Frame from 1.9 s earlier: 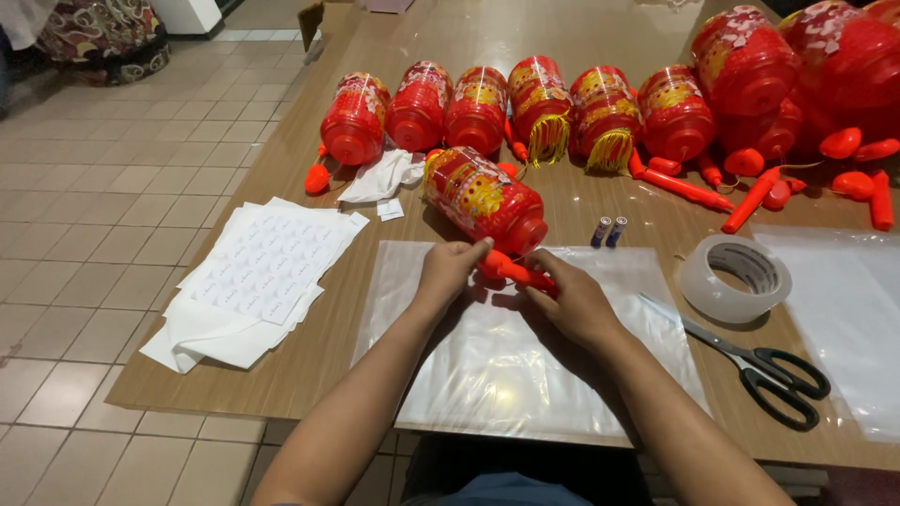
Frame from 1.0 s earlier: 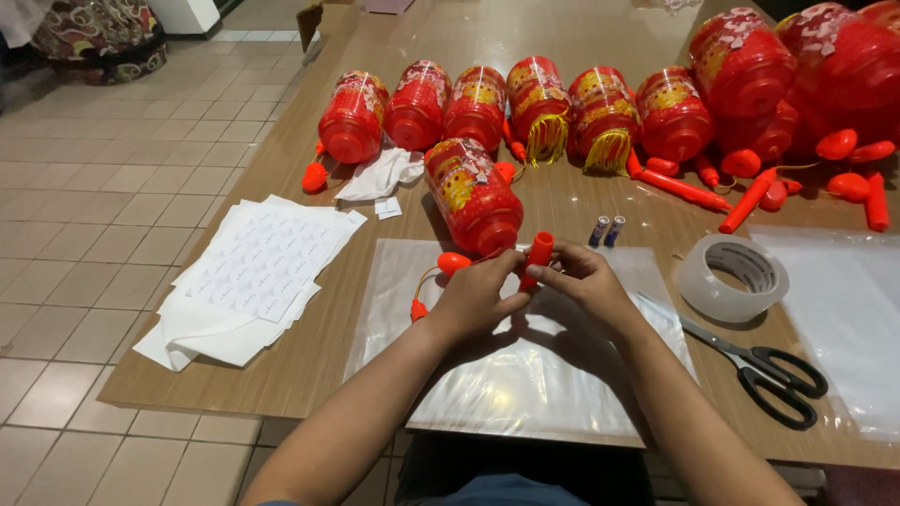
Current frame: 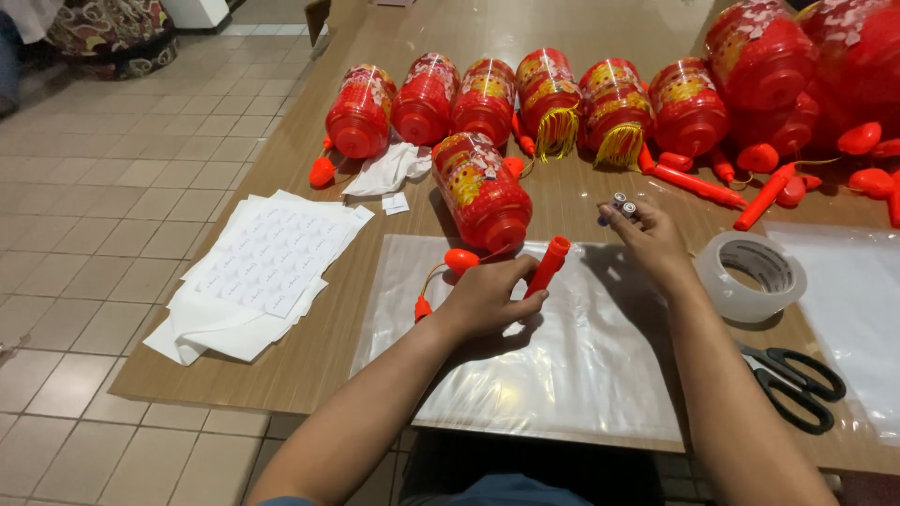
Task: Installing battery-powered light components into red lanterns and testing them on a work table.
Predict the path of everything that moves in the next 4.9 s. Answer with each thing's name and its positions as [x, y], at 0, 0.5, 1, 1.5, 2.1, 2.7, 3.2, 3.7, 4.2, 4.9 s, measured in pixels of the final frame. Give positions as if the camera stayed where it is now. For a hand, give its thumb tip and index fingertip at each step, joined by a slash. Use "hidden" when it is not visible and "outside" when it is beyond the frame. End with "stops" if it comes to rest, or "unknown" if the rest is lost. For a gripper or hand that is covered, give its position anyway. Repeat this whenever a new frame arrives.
red tube battery handle: [547, 267] [551, 271] [549, 274] [553, 277] [549, 249] [572, 236] [550, 266] [544, 272] stops
red handle cap on a wire: [423, 308] [423, 308] [423, 308] [423, 308] [423, 308] [427, 316] [489, 292] [497, 258] [503, 265] [507, 265]
blue and silver AA battery: [613, 207] [579, 227] hidden hidden hidden hidden hidden hidden hidden hidden
blue and silver AA battery: [627, 212] [594, 236] [602, 237] [580, 239] [560, 222] [585, 197] [531, 247] [518, 263] hidden hidden
left hand: [545, 296]/[540, 277] [547, 304]/[543, 283] [542, 301]/[542, 285] [545, 307]/[543, 287] [541, 284]/[529, 256] [413, 308]/[432, 301] [480, 285]/[471, 284] [485, 251]/[476, 255] [493, 254]/[484, 259] [495, 255]/[485, 259]
right hand: [597, 209]/[600, 209] [569, 231]/[561, 226] [588, 226]/[574, 208] [563, 235]/[557, 215] [539, 256]/[529, 239] [566, 231]/[561, 223] [535, 278]/[529, 260] [534, 289]/[526, 269] stops

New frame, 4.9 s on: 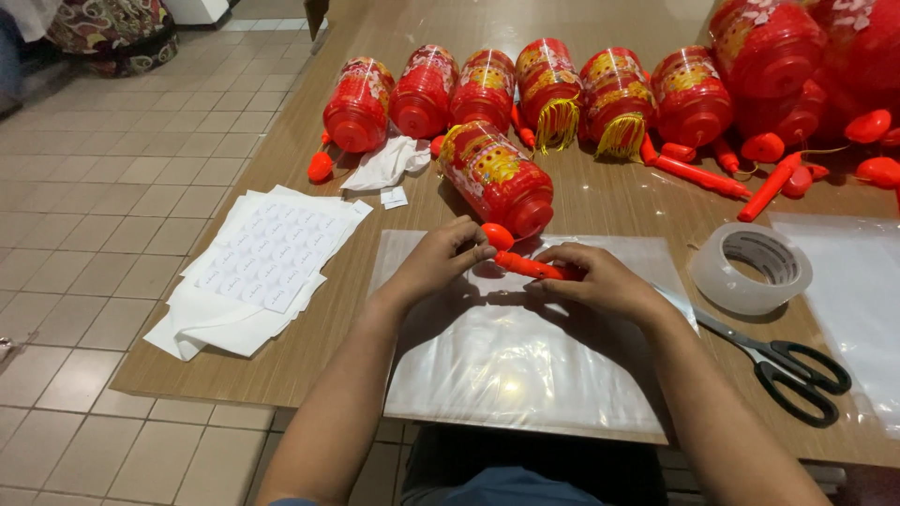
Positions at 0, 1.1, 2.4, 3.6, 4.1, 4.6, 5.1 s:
red tube battery handle: [541, 270] [540, 267] [546, 265] [547, 264] [560, 253] [553, 258] [546, 266]
left hand: [494, 249]/[484, 254] [495, 248]/[487, 253] [514, 267]/[492, 272] [511, 268]/[499, 269] [499, 265]/[504, 252] [500, 266]/[507, 248] [504, 274]/[507, 255]
right hand: [538, 288]/[528, 266] [536, 288]/[531, 266] [546, 277]/[535, 254] [547, 274]/[536, 252] [546, 269]/[540, 240] [543, 274]/[536, 247] [542, 278]/[537, 253]

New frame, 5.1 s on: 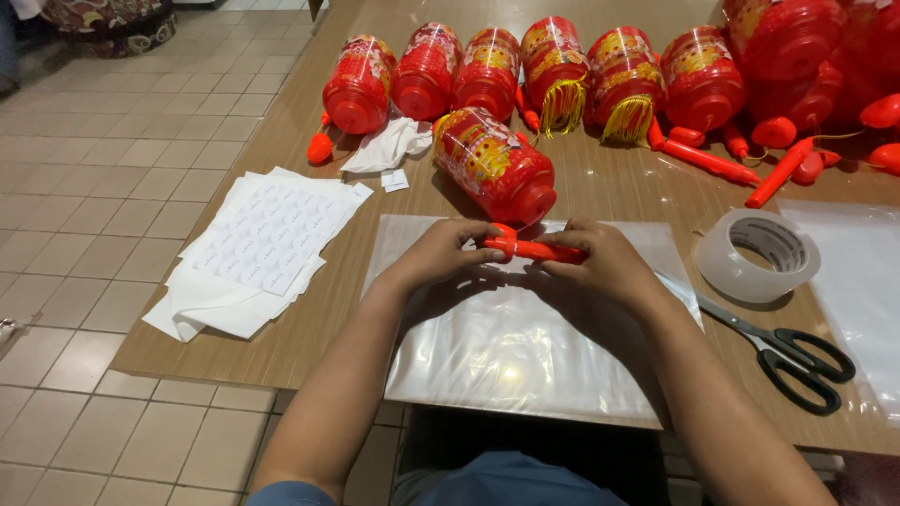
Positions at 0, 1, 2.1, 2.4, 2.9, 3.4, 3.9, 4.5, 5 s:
left hand: [505, 259]/[508, 240] [512, 265]/[514, 246] [515, 277]/[522, 248] [503, 267]/[514, 243] [505, 269]/[510, 246] [502, 263]/[505, 242] [505, 262]/[505, 242] stops
right hand: [544, 263]/[540, 239] [540, 270]/[534, 247] [531, 262]/[523, 260] [540, 284]/[540, 262] [555, 275]/[559, 258] [556, 251]/[558, 254] [564, 238]/[565, 257] [556, 259]/[561, 237] [564, 231]/[571, 260]

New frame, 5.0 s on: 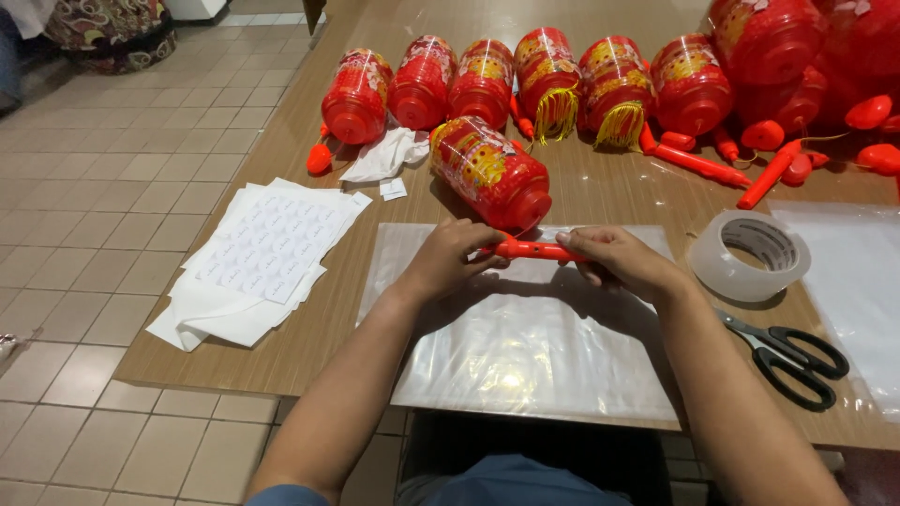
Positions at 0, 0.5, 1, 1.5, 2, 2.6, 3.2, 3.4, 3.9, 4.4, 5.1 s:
red lantern with yellow tassel: [489, 173] [489, 173] [489, 173] [489, 173] [489, 173] [489, 173] [489, 173] [489, 173] [486, 181] [528, 202] [524, 227]
red tube battery handle: [553, 252] [555, 259] [548, 264] [547, 255] [544, 250] [538, 242] [542, 238] [555, 237] [589, 231] [634, 220] [642, 210]
red handle cap on a wire: [505, 247] [505, 248] [510, 252] [511, 236] [509, 226] [508, 229] [512, 224] [524, 218] [576, 214] [656, 177] [667, 165]
left hand: [503, 261]/[506, 241] [501, 259]/[503, 241] [510, 263]/[507, 249] [492, 233]/[497, 194] [490, 222]/[490, 199] [486, 216]/[485, 202] [486, 217]/[487, 204] [486, 218]/[486, 202] [494, 259]/[490, 193] [488, 256]/[500, 187] [518, 290]/[487, 194]
right hand: [560, 234]/[567, 263] [542, 272]/[541, 255] [553, 258]/[540, 276] [540, 268]/[544, 266] [541, 247]/[528, 259] [534, 244]/[530, 256] [537, 243]/[535, 252] [535, 248]/[544, 247] [555, 235]/[579, 257] [612, 206]/[619, 240] [624, 187]/[625, 229]

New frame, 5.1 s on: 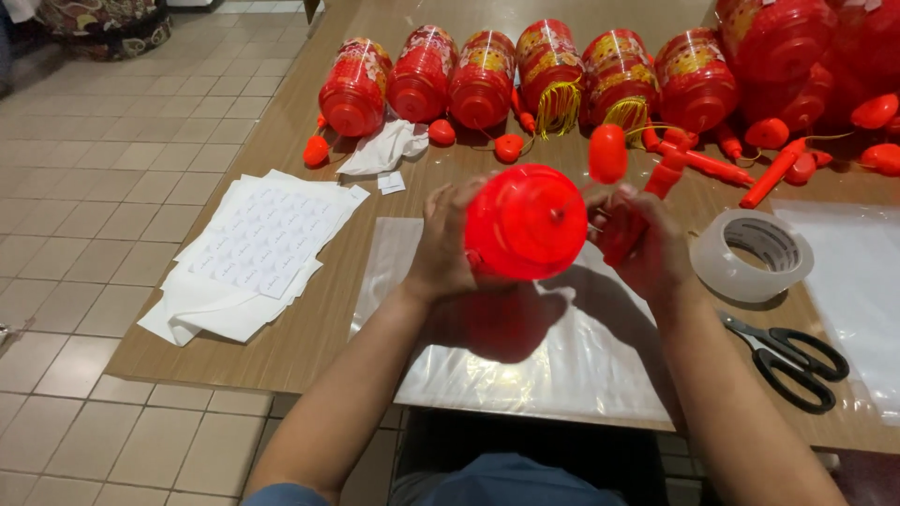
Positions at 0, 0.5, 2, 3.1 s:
red lantern with yellow tassel: [523, 225] [503, 230] [512, 207] [515, 226]
red tube battery handle: [644, 208] [584, 241] [593, 229] [586, 234]
red handle cap on a wire: [671, 163] [575, 195] [587, 180] [574, 187]
left hand: [517, 289]/[485, 190] [452, 197]/[486, 168] [526, 246]/[471, 170] [482, 208]/[523, 218]
right hand: [627, 185]/[627, 228] [560, 209]/[545, 232] [553, 219]/[564, 176] [565, 207]/[554, 199]

